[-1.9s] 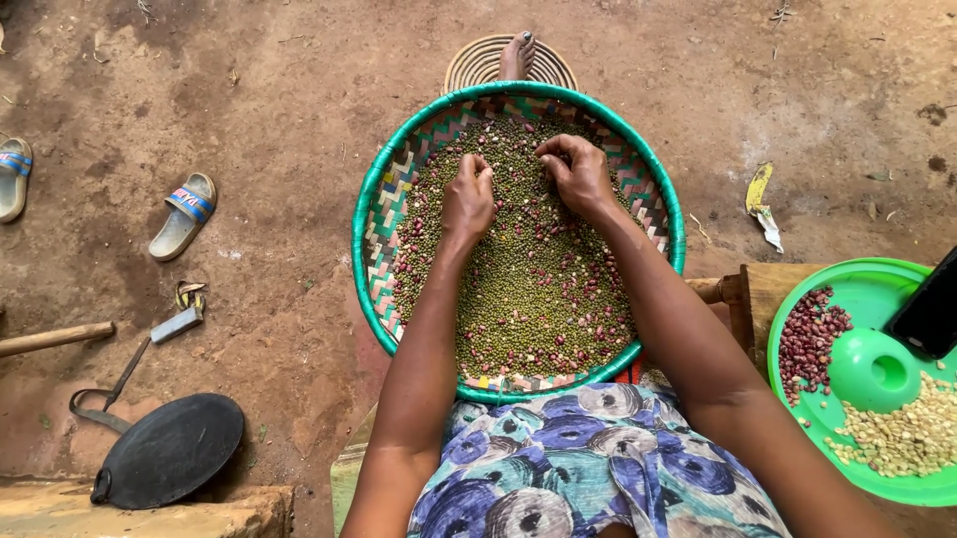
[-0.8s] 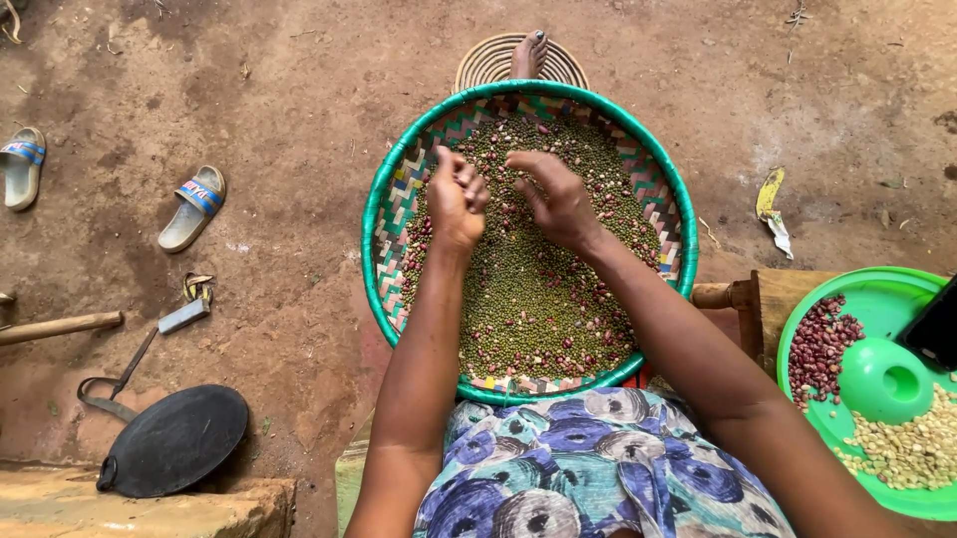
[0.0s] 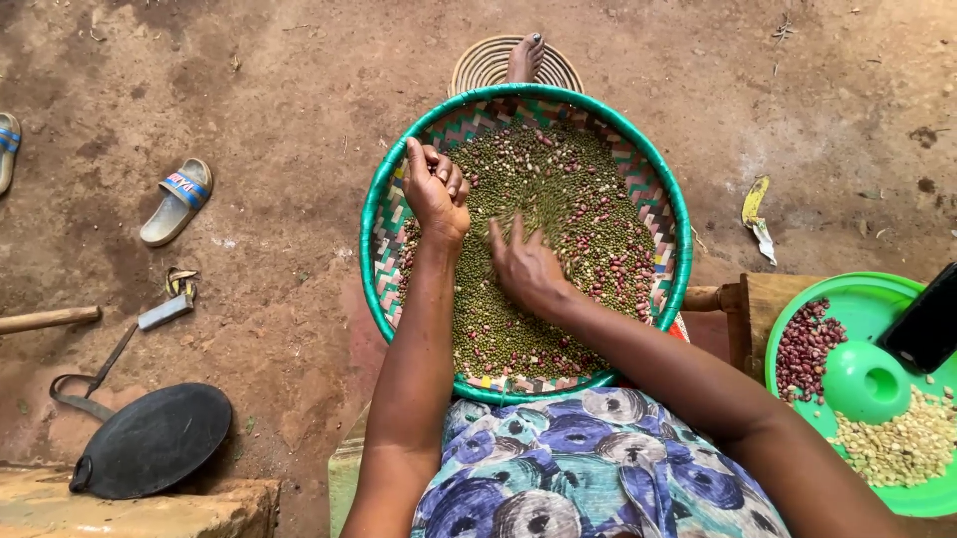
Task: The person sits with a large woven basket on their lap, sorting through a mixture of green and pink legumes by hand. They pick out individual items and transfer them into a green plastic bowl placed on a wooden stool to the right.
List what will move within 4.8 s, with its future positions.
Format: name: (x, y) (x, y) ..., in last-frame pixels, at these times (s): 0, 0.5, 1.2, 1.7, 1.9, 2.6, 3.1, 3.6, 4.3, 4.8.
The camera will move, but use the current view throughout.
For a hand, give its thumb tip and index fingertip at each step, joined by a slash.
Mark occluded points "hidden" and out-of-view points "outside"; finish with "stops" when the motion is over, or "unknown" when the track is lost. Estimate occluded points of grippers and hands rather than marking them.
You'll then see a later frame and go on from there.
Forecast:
handful of red beans: (441, 176) (448, 173) hidden hidden hidden (506, 203) (520, 198) (535, 209) (880, 324) hidden
left hand: (406, 139)/(434, 158) (419, 136)/(446, 152) (477, 150)/(491, 152) (512, 185)/(512, 216) (523, 191)/(511, 202) (472, 151)/(503, 182) (511, 163)/(517, 127) (485, 168)/(497, 136) (505, 150)/(509, 137) (479, 149)/(484, 134)
right hand: (502, 262)/(491, 224) (538, 141)/(531, 130) (537, 143)/(538, 133) (515, 171)/(513, 166) (537, 137)/(534, 129) (502, 171)/(485, 170) (508, 168)/(492, 170) (539, 154)/(519, 176) (936, 309)/(901, 296) (918, 307)/(901, 291)

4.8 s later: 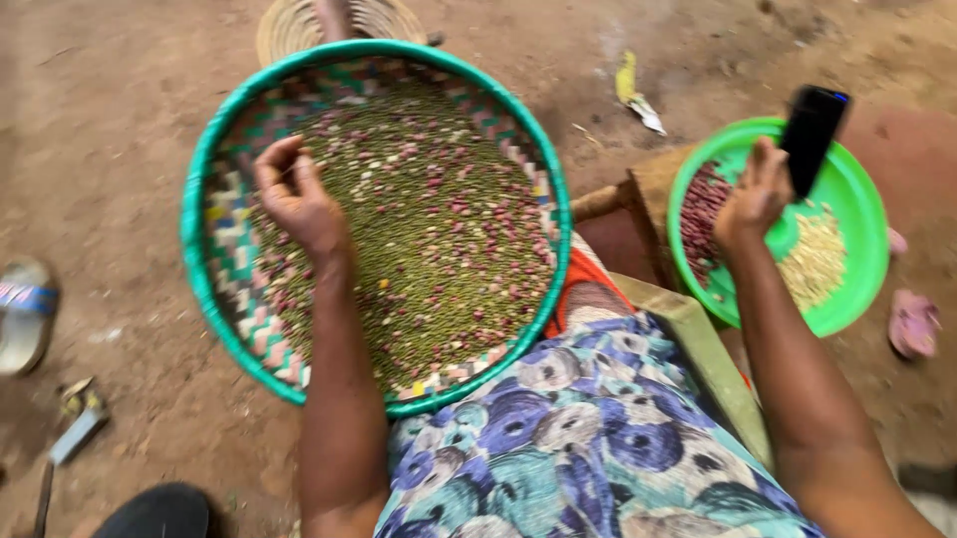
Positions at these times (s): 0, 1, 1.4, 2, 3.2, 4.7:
left hand: (300, 156)/(295, 140) (323, 181)/(320, 165) (331, 170)/(324, 160) (349, 156)/(345, 149) (306, 193)/(270, 183) (359, 166)/(353, 148)
right hand: (784, 152)/(767, 139) (331, 138)/(310, 120) (352, 112)/(351, 115) (358, 146)/(336, 125) (359, 123)/(350, 115) (375, 126)/(366, 119)

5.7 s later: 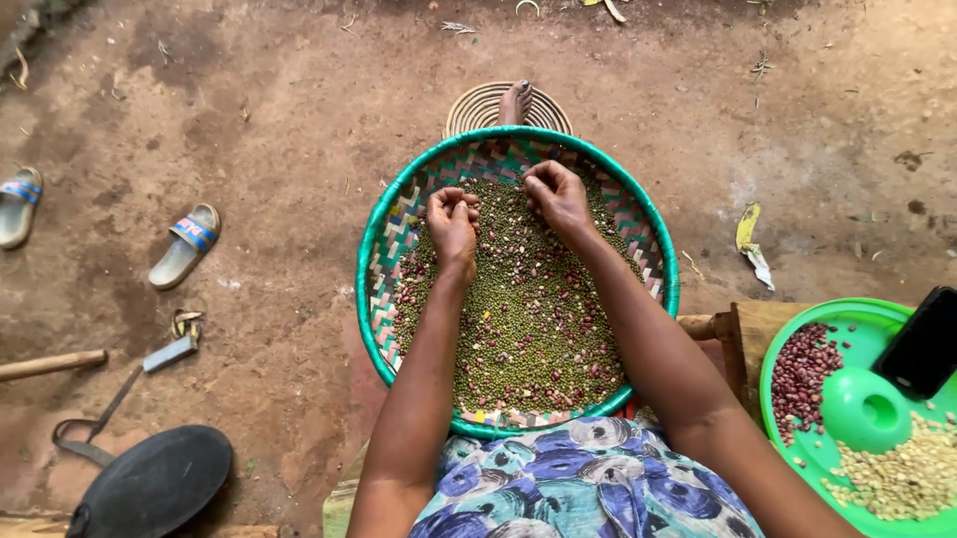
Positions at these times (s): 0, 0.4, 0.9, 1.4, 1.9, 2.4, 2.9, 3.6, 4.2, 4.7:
left hand: (462, 203)/(459, 194) (499, 229)/(486, 219) (502, 225)/(491, 226) (503, 240)/(496, 235) (467, 201)/(473, 197) (505, 211)/(500, 209) (497, 235)/(497, 236) (480, 211)/(486, 213) (514, 239)/(510, 240) (522, 245)/(517, 237)
right hand: (528, 179)/(525, 178) (512, 203)/(511, 199) (505, 208)/(508, 195) (516, 186)/(516, 183) (509, 212)/(507, 203) (518, 181)/(526, 190) (527, 235)/(523, 225) (521, 238)/(516, 227) (534, 210)/(529, 202) (527, 219)/(528, 216)

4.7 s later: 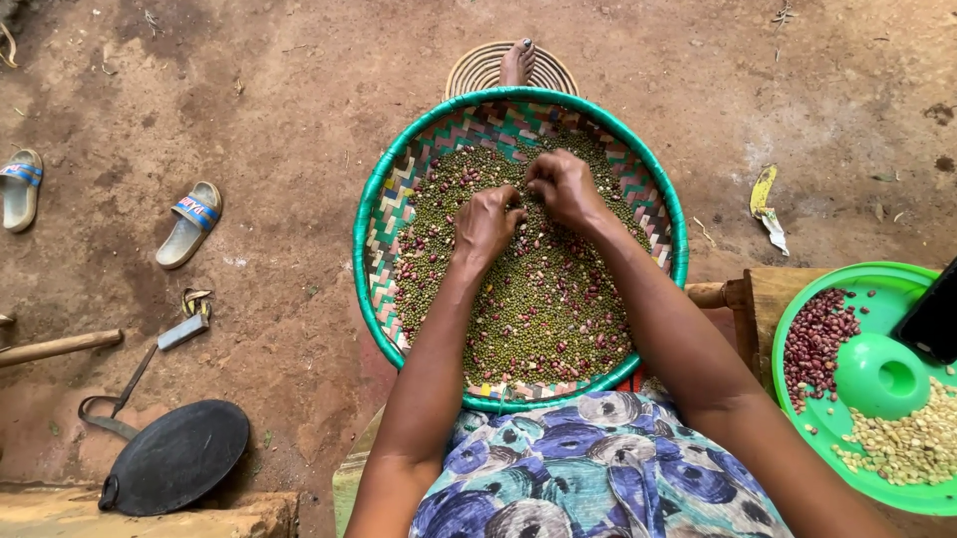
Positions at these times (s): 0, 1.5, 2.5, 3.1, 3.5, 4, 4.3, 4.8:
left hand: (524, 215)/(519, 207) (515, 177)/(518, 191) (467, 158)/(467, 159) (477, 200)/(468, 195) (473, 198)/(468, 201) (440, 150)/(443, 160) (469, 174)/(456, 170) (473, 197)/(470, 187)
right hand: (529, 187)/(531, 183) (499, 181)/(491, 172) (501, 199)/(492, 194) (508, 188)/(505, 174) (514, 207)/(498, 199) (477, 254)/(457, 246) (536, 165)/(526, 150) (519, 229)/(520, 215)

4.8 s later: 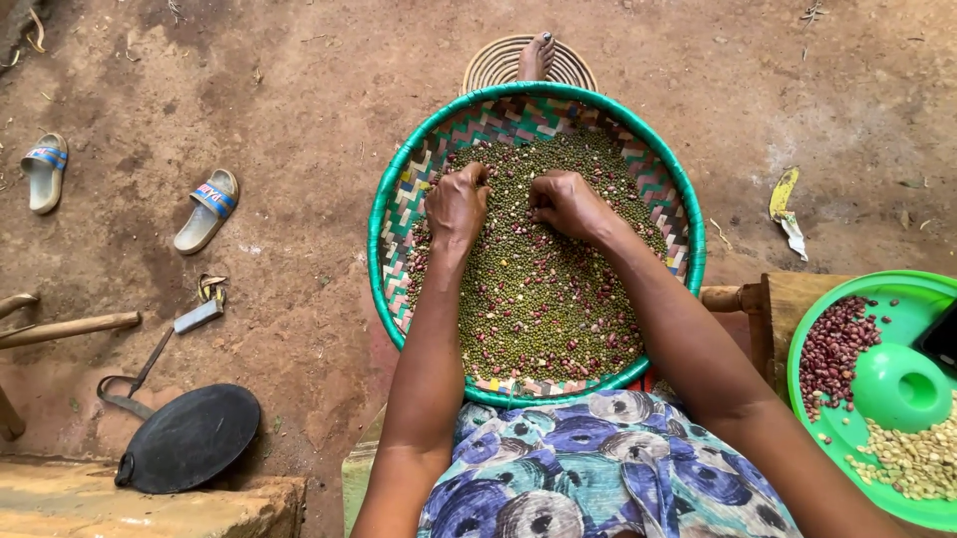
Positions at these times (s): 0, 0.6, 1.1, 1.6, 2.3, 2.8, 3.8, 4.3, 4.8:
left hand: (488, 190)/(486, 181) (437, 143)/(450, 166) (476, 193)/(469, 186) (469, 202)/(461, 208) (465, 210)/(456, 204) (531, 164)/(523, 153) (502, 189)/(495, 187) (508, 186)/(495, 178) (508, 215)/(508, 210)
right hand: (533, 224)/(535, 211) (526, 230)/(531, 218) (494, 227)/(491, 220) (495, 213)/(494, 206) (467, 211)/(465, 199) (558, 139)/(558, 140) (528, 181)/(527, 174) (538, 175)/(541, 174) (544, 227)/(544, 219)

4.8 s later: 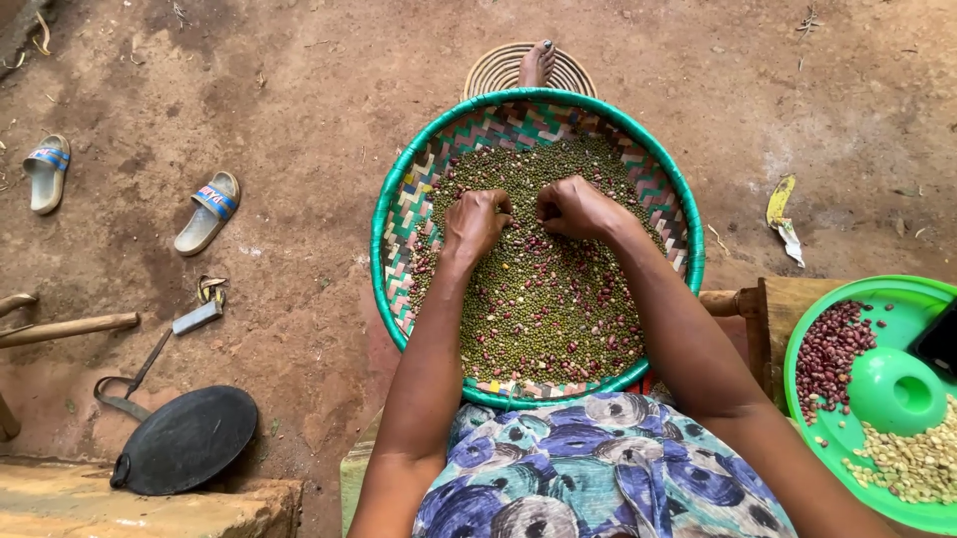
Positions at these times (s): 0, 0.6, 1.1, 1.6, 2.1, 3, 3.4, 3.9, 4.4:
handful of red beans: hidden hidden (519, 232) (471, 230) (468, 227) (476, 217) (477, 221) (477, 225) (471, 219)
left hand: (510, 219)/(510, 214) (480, 155)/(491, 180) (494, 189)/(521, 210) (454, 190)/(467, 180) (451, 191)/(464, 188) (467, 187)/(475, 180) (468, 188)/(474, 182) (468, 191)/(474, 187) (450, 185)/(470, 183)
right hand: (546, 231)/(546, 223) (533, 226)/(533, 217) (526, 208)/(502, 200) (543, 375)/(507, 366) (493, 228)/(470, 216) (571, 309)/(550, 270) (577, 407)/(524, 373) (494, 239)/(482, 229) (585, 264)/(586, 263)

